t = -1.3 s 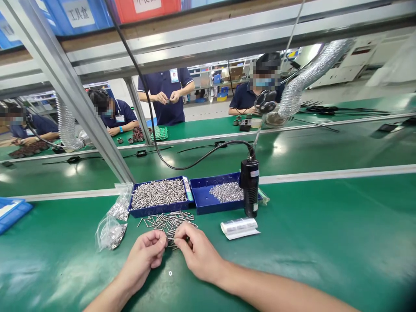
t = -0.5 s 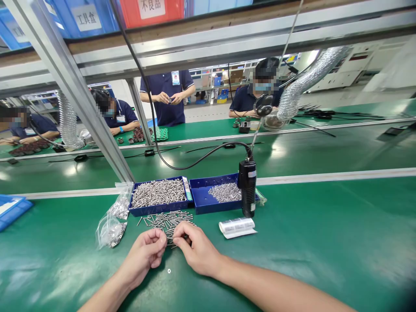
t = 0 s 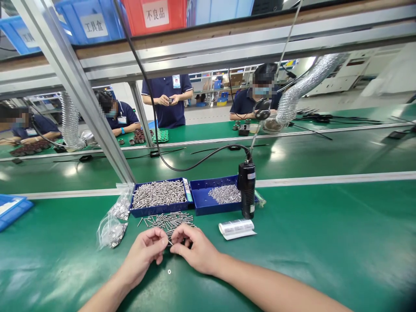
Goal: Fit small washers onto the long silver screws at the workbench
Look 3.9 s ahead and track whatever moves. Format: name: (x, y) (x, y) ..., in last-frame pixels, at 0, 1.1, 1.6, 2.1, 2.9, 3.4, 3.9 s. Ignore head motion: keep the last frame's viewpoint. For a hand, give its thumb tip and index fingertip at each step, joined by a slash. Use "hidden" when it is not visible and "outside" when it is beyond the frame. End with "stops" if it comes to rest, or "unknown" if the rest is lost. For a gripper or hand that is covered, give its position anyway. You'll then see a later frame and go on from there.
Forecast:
right hand: (172, 248)/(173, 243) (182, 207)/(179, 209) (163, 215)/(166, 204) (156, 208)/(158, 204) (165, 201)/(162, 205) (165, 242)/(166, 237) (171, 241)/(176, 234)

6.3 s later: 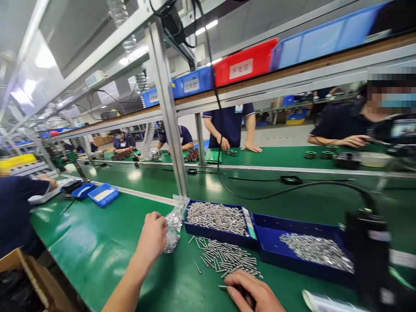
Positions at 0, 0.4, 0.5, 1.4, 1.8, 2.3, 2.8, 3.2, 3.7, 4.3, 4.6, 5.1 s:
long silver screw: hidden (235, 270) (234, 269) (225, 274) (227, 279) (227, 272) (228, 278) (229, 282) (230, 285) (232, 288) stops
left hand: (164, 227)/(168, 230) (229, 271)/(223, 282) (227, 268)/(223, 278) (222, 274)/(225, 277) (217, 277)/(234, 280) (226, 267)/(224, 271) (219, 271)/(227, 275) (217, 276)/(231, 281) (217, 257)/(213, 252) (212, 251)/(211, 247) stops

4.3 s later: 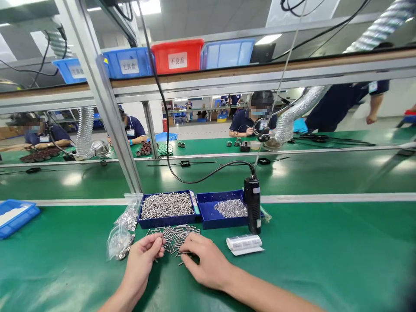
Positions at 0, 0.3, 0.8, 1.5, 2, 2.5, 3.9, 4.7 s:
long silver screw: hidden hidden hidden (176, 250) (175, 258) (175, 257) (179, 263) hidden
left hand: (164, 239)/(164, 235) (164, 240)/(166, 237) (163, 241)/(164, 238) (172, 248)/(172, 246) (176, 252)/(176, 254) (174, 249)/(174, 250) (166, 239)/(164, 238) (167, 234)/(167, 231)
right hand: (185, 256)/(180, 255) (184, 210)/(180, 211) (174, 203)/(174, 206) (179, 252)/(178, 237) (178, 262)/(173, 251) (176, 266)/(177, 262) (181, 270)/(183, 267) (183, 210)/(179, 211)

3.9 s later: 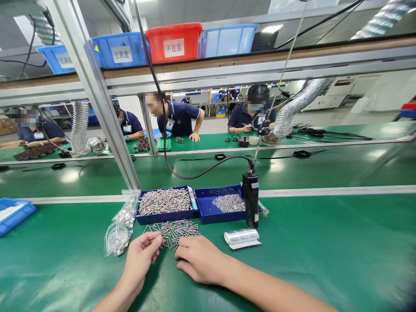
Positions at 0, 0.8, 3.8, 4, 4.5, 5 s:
long silver screw: hidden hidden (166, 241) (171, 233) (171, 232) hidden
left hand: (164, 234)/(162, 233) (164, 229)/(165, 226) (167, 242)/(164, 235) (162, 235)/(158, 232) (159, 230)/(157, 228) (162, 233)/(158, 230)
right hand: (179, 264)/(181, 261) (181, 205)/(177, 206) (166, 245)/(163, 240) (168, 235)/(168, 231) (172, 232)/(171, 233) (180, 219)/(177, 220)

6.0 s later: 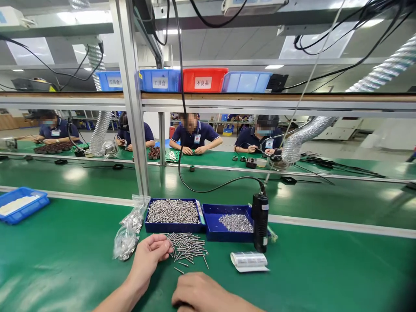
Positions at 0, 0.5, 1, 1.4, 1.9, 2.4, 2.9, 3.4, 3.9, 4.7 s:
long silver screw: hidden (178, 267) (180, 258) (181, 264) (184, 263) (184, 263) (184, 263) (184, 263) (184, 263) hidden
left hand: (172, 241)/(168, 239) (182, 251)/(176, 250) (183, 253)/(177, 250) (187, 258)/(179, 256) (175, 244)/(171, 239) (174, 247)/(172, 243) (173, 247)/(169, 240) (172, 245)/(169, 238) (174, 244)/(171, 238) (174, 246)/(171, 241)
right hand: outside/(176, 304) (186, 273)/(188, 273) (189, 263)/(189, 257) (190, 270)/(187, 266) (194, 253)/(188, 253) (193, 245)/(190, 249) (184, 210)/(179, 208) (181, 209)/(180, 212) (181, 242)/(180, 239) (181, 246)/(179, 244)

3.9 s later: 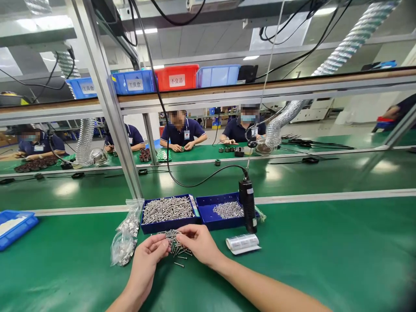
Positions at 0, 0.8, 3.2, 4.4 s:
long silver screw: (176, 235) (177, 239) (181, 235) (172, 246)
left hand: (168, 241)/(166, 236) (168, 243)/(166, 239) (166, 244)/(161, 246) (166, 247)/(172, 243)
right hand: (175, 238)/(174, 235) (175, 242)/(174, 240) (177, 240)/(176, 239) (171, 250)/(173, 252)

